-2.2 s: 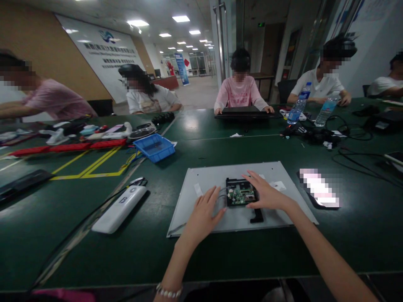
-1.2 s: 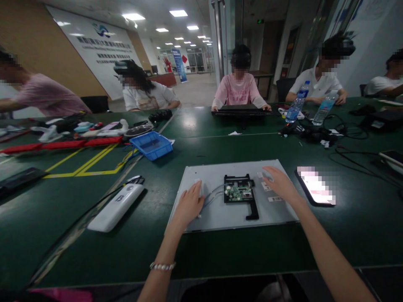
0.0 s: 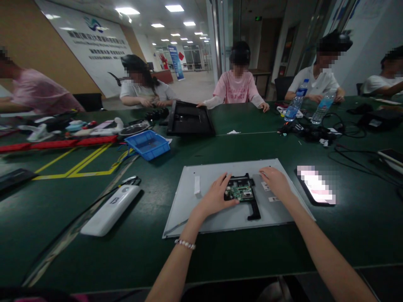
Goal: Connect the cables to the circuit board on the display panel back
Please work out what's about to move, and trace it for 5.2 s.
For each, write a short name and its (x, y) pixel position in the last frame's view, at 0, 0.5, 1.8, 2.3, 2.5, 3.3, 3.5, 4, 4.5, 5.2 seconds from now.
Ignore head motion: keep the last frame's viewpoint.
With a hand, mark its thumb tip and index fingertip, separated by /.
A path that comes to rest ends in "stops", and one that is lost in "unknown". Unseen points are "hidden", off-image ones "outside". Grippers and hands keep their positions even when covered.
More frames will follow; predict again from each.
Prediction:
right hand: (263, 174)/(259, 173) (244, 176)/(242, 179) (257, 172)/(253, 171) (275, 181)/(271, 174) (276, 185)/(272, 180) (272, 182)/(270, 182) (272, 180)/(271, 178) (265, 177)/(261, 177) (243, 175)/(241, 176) (244, 177)/(241, 176)

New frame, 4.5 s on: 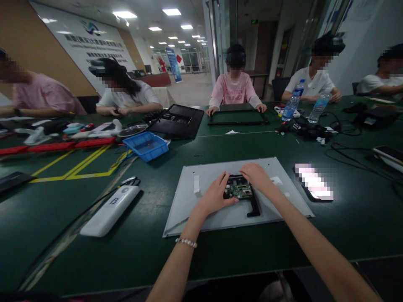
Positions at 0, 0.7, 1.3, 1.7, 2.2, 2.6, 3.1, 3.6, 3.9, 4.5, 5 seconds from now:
right hand: (242, 173)/(239, 174) (243, 175)/(240, 175) (241, 174)/(239, 176) (261, 174)/(257, 174) (269, 177)/(265, 174) (269, 182)/(265, 180) (269, 178)/(267, 177) (261, 175)/(258, 175) (262, 174)/(259, 174) (265, 184)/(263, 181) (263, 179)/(259, 174)

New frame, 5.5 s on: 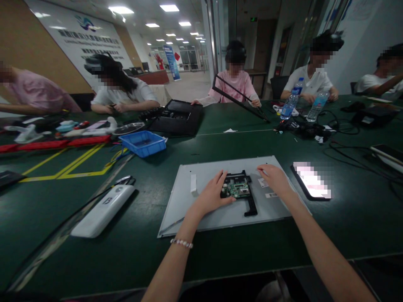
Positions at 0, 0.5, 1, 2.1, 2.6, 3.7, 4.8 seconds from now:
right hand: (260, 171)/(257, 170) (236, 172)/(233, 171) (229, 174)/(226, 176) (230, 174)/(227, 175) (244, 173)/(239, 171) (270, 184)/(268, 182) (254, 188)/(250, 185)

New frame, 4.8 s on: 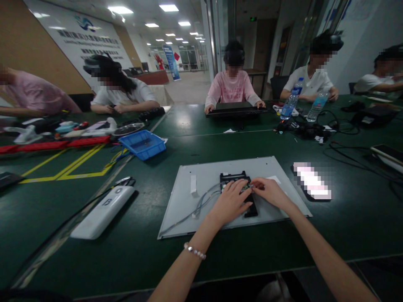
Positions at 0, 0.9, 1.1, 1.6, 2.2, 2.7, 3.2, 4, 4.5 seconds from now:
long white tape strip: (193, 184) (193, 184) (193, 184) (193, 185) (206, 200) (204, 200) (206, 202) (203, 200) (202, 198)
left hand: (251, 204)/(253, 191) (206, 174)/(210, 168) (193, 182)/(196, 172) (191, 179)/(193, 179) (202, 195)/(204, 195) (200, 196)/(205, 190) (205, 203)/(209, 201) (216, 211)/(209, 197) (213, 212)/(211, 213)
right hand: (254, 189)/(250, 186) (260, 182)/(256, 182) (259, 184)/(255, 184) (260, 184)/(255, 184) (239, 198)/(230, 189) (216, 219)/(205, 213) (206, 245)/(204, 217) (246, 215)/(238, 204) (258, 198)/(252, 192)

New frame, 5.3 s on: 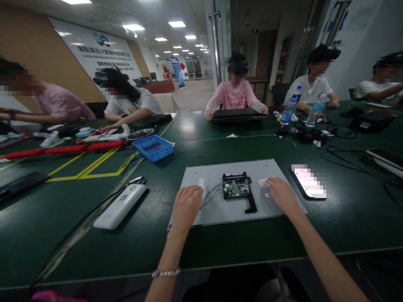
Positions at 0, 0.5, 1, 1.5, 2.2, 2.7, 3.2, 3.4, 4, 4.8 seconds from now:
long white tape strip: (201, 184) (202, 186) (220, 172) (213, 175) (205, 178) hidden hidden hidden (201, 185) (201, 185)
left hand: (201, 194)/(205, 193) (208, 184)/(210, 180) (221, 172)/(223, 166) (219, 174)/(220, 167) (202, 184)/(205, 175) (202, 180)/(205, 179) (208, 174)/(209, 168) (224, 179)/(223, 167) (234, 197)/(229, 172) (233, 197)/(229, 172)
right hand: (273, 186)/(266, 181) (249, 178)/(245, 172) (227, 176)/(228, 169) (266, 174)/(258, 172) (267, 180)/(263, 177) (271, 175)/(268, 171) (261, 176)/(258, 173) (261, 174)/(258, 174) (247, 170)/(243, 170) (241, 175)/(238, 175)

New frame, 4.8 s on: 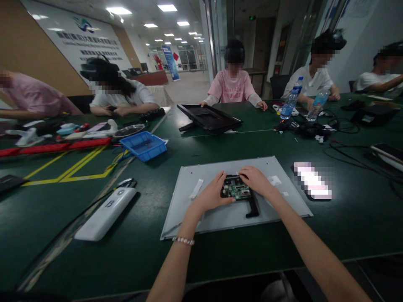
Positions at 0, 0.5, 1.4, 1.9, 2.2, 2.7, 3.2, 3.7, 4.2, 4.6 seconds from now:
long white tape strip: (196, 189) (196, 189) (196, 189) (196, 189) (196, 189) (196, 189) (196, 188) (199, 193) (207, 200) (208, 201)
right hand: (241, 176)/(237, 176) (269, 179)/(264, 173) (260, 188)/(256, 186) (256, 189)/(253, 188) (256, 190)/(254, 190) (261, 183)/(257, 183) (259, 185)/(255, 185) (259, 180)/(252, 179) (223, 226)/(213, 207) (219, 232)/(214, 218)

